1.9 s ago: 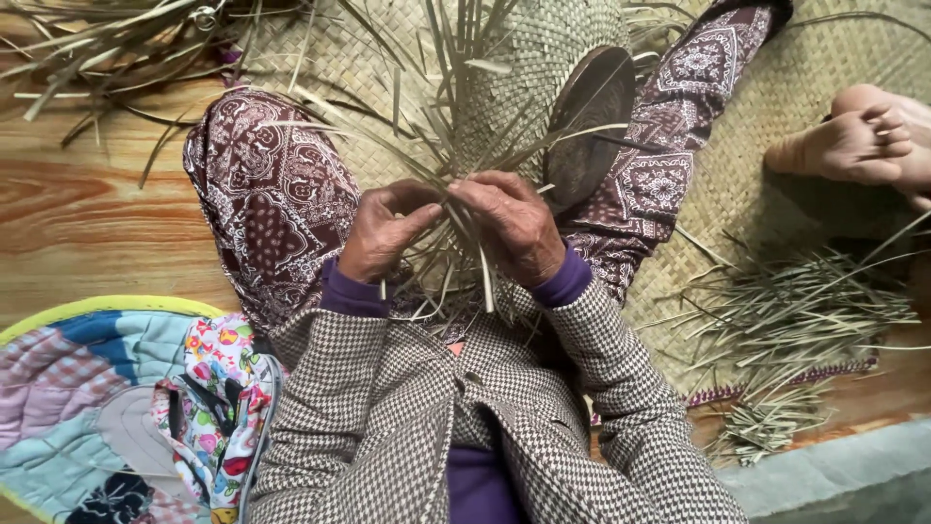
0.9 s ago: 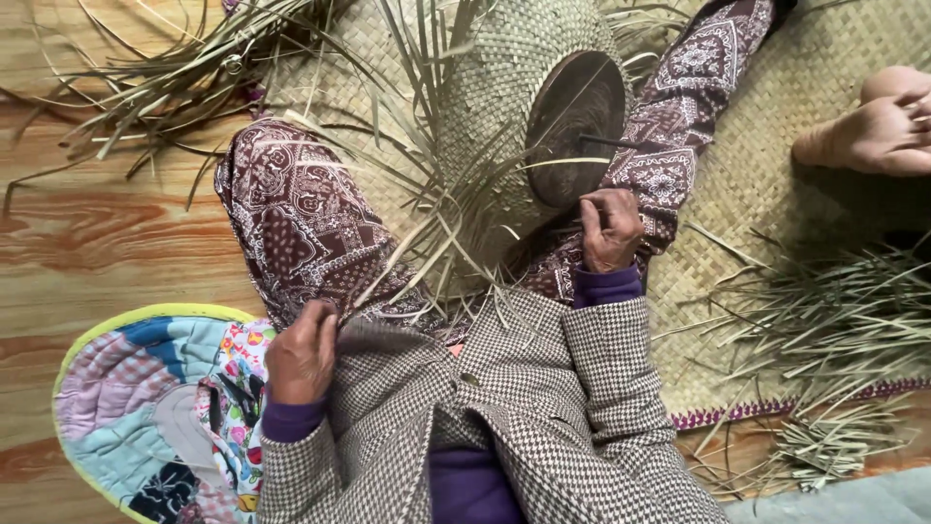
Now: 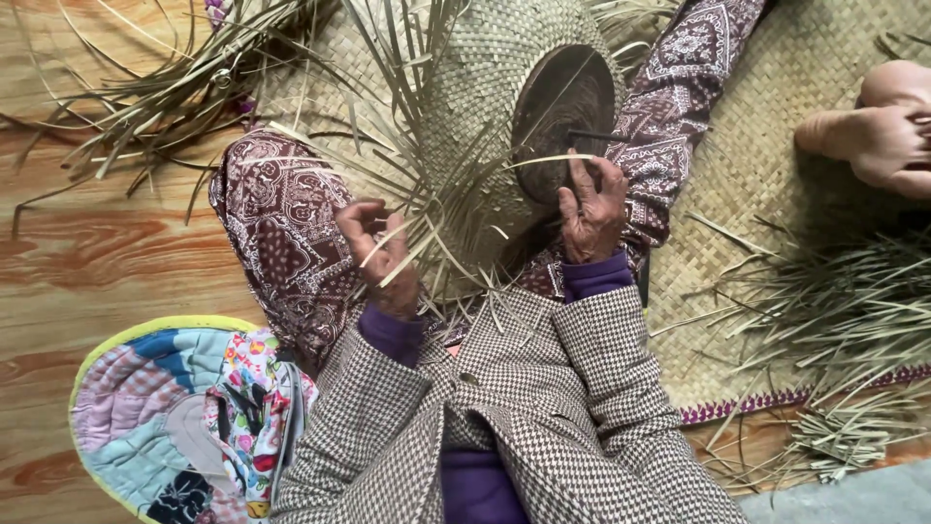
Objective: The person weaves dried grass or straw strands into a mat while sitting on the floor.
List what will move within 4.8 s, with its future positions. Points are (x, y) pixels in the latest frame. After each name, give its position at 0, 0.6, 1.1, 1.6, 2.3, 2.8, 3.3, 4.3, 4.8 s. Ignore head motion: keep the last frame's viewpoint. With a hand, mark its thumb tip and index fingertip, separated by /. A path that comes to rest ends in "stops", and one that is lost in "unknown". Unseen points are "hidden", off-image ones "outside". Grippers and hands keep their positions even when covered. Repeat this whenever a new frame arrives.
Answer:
left hand: (394, 213)/(380, 205) (413, 204)/(415, 207) (400, 210)/(413, 208) (403, 213)/(415, 216) (417, 219)/(421, 223) (408, 220)/(415, 223) (403, 221)/(413, 221) (416, 226)/(418, 229) (408, 222)/(412, 223)
right hand: (561, 188)/(570, 153) (554, 186)/(561, 154) (555, 188)/(561, 156) (564, 229)/(557, 227) (394, 228)/(371, 230) (431, 249)/(449, 233) (438, 227)/(440, 215) (429, 197)/(443, 202) (423, 197)/(446, 202)

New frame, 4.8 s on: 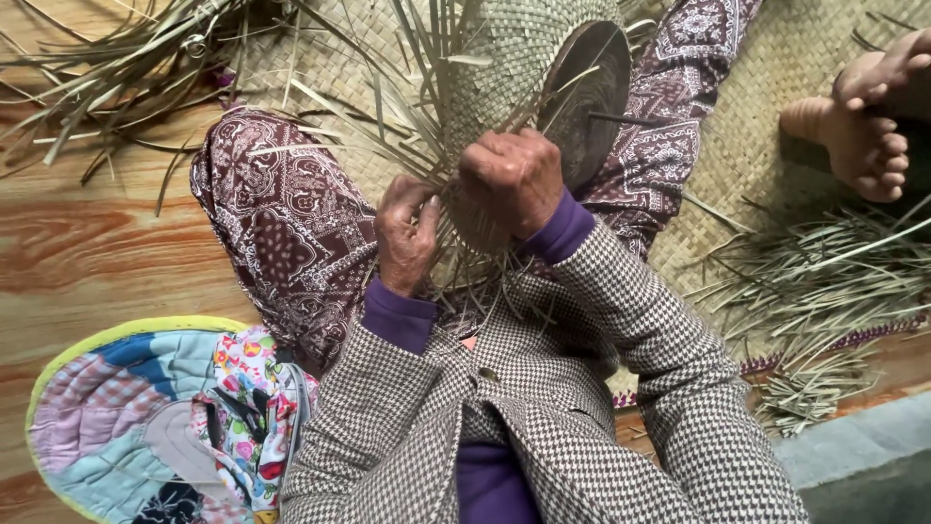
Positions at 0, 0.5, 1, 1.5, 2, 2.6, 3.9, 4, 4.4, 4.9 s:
left hand: (436, 193)/(440, 195) (446, 190)/(447, 200) (445, 186)/(445, 199) (446, 185)/(449, 195) (455, 187)/(458, 191) (455, 187)/(458, 195) (442, 182)/(443, 190) (441, 180)/(444, 188) (449, 177)/(458, 181) (447, 186)/(456, 187)
right hand: (460, 165)/(483, 171) (462, 161)/(485, 168) (483, 149)/(496, 157) (472, 164)/(488, 180) (424, 169)/(445, 175) (430, 178)/(448, 180) (475, 198)/(488, 211) (457, 192)/(470, 202) (442, 160)/(433, 172) (447, 167)/(456, 170)

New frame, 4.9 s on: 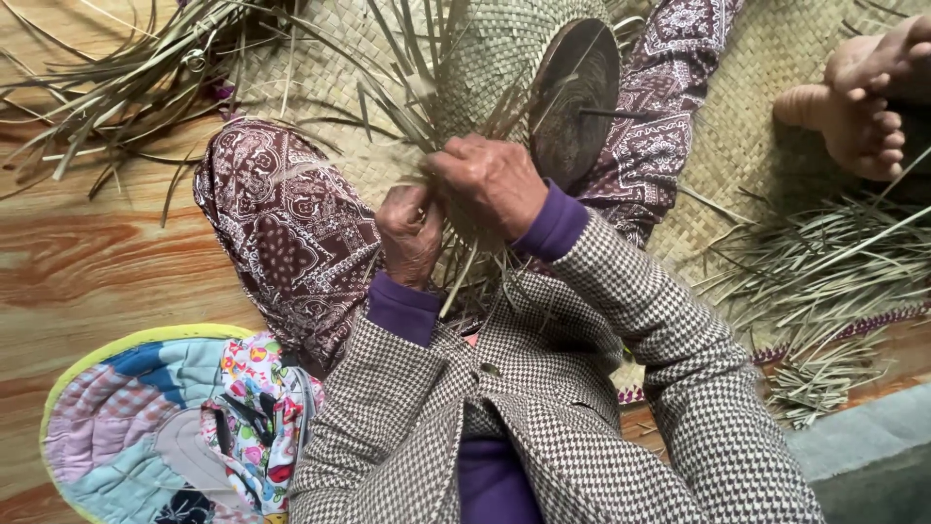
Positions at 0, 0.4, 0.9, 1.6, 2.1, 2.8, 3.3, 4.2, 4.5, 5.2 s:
left hand: (436, 190)/(445, 191) (437, 192)/(443, 181) (438, 183)/(442, 197) (441, 180)/(441, 184) (439, 183)/(441, 184) (451, 183)/(438, 160) (453, 178)/(428, 181) (456, 182)/(443, 184) (452, 189)/(438, 186) (433, 199)/(433, 191)
right hand: (433, 171)/(443, 174) (427, 165)/(442, 178) (468, 193)/(480, 197) (442, 165)/(438, 173) (450, 181)/(466, 189) (477, 205)/(464, 195) (465, 197)/(466, 194) (480, 252)/(467, 250) (458, 186)/(439, 185) (458, 185)/(430, 184)

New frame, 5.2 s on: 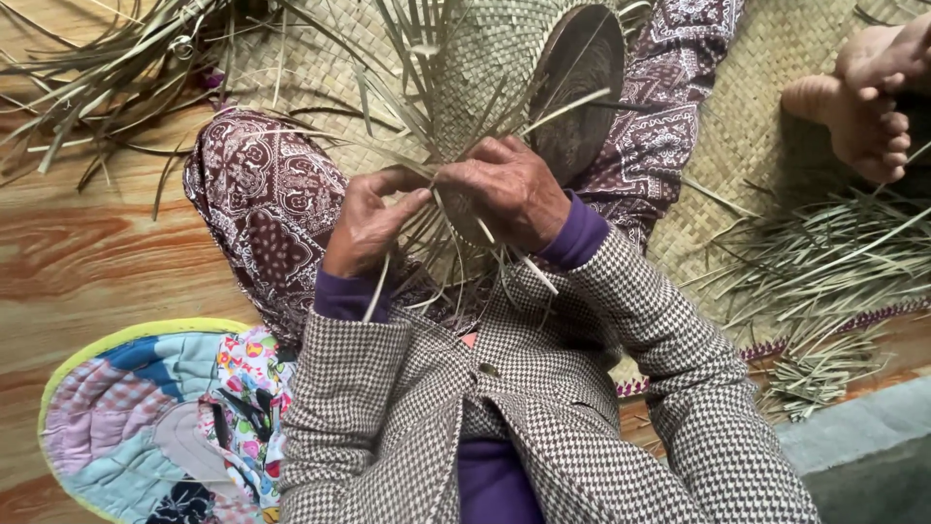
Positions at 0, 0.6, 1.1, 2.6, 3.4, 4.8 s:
left hand: (438, 192)/(437, 184) (327, 260)/(327, 256) (381, 182)/(380, 168) (429, 183)/(438, 183) (437, 186)/(443, 185) (437, 182)/(442, 193)
right hand: (463, 178)/(436, 176) (453, 198)/(464, 203) (456, 200)/(468, 207) (452, 187)/(463, 197) (438, 165)/(459, 178) (424, 171)/(434, 176)

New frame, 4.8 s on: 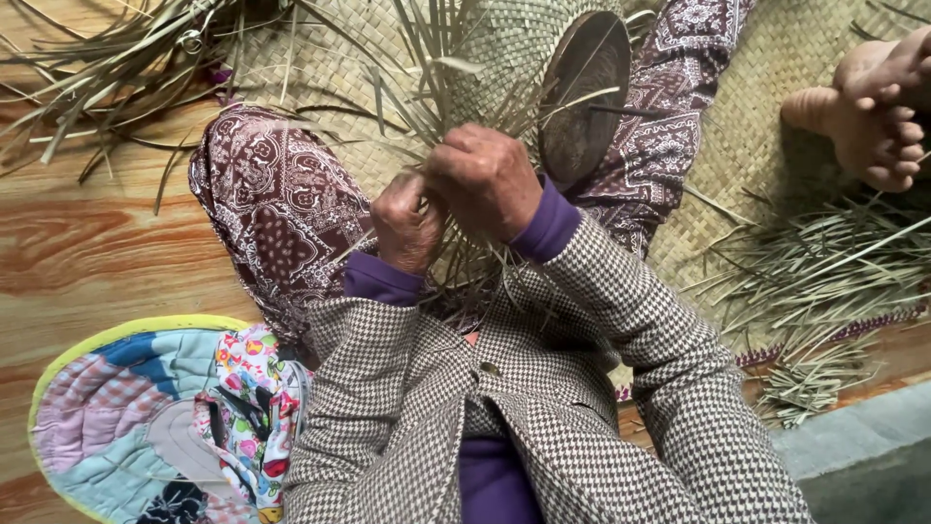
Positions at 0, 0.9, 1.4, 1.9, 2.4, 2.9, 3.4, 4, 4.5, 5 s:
left hand: (440, 180)/(446, 191) (439, 176)/(442, 182) (438, 175)/(441, 183) (440, 176)/(443, 179) (438, 184)/(447, 177) (442, 174)/(445, 180) (436, 171)/(439, 173) (445, 175)/(449, 173) (451, 166)/(435, 159) (456, 166)/(433, 151)
right hand: (428, 168)/(438, 174) (465, 196)/(479, 198) (447, 195)/(452, 194) (445, 161)/(450, 163) (435, 158)/(442, 161) (464, 194)/(481, 190) (430, 167)/(443, 173) (448, 174)/(465, 175) (475, 201)/(476, 201) (474, 226)/(476, 226)

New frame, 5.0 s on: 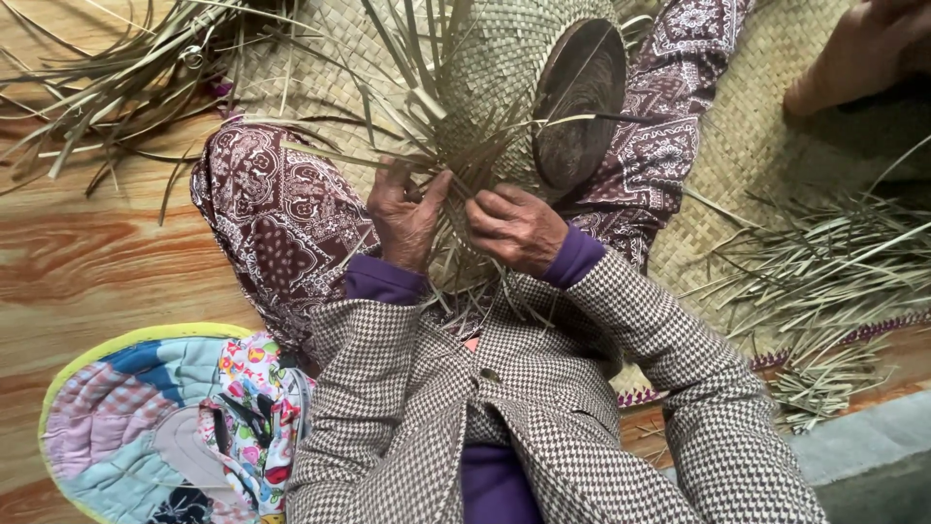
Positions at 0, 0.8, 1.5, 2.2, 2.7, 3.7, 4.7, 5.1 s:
left hand: (453, 170)/(430, 156) (456, 167)/(438, 163) (441, 165)/(432, 184) (463, 181)/(451, 181) (438, 200)/(439, 188) (424, 176)/(435, 180) (431, 179)/(441, 177) (432, 182)/(440, 180)
right hand: (470, 229)/(472, 230) (474, 233)/(476, 229) (441, 173)/(436, 169) (475, 170)/(447, 160) (447, 188)/(431, 177) (436, 212)/(469, 204) (451, 181)/(468, 195) (446, 160)/(471, 171)

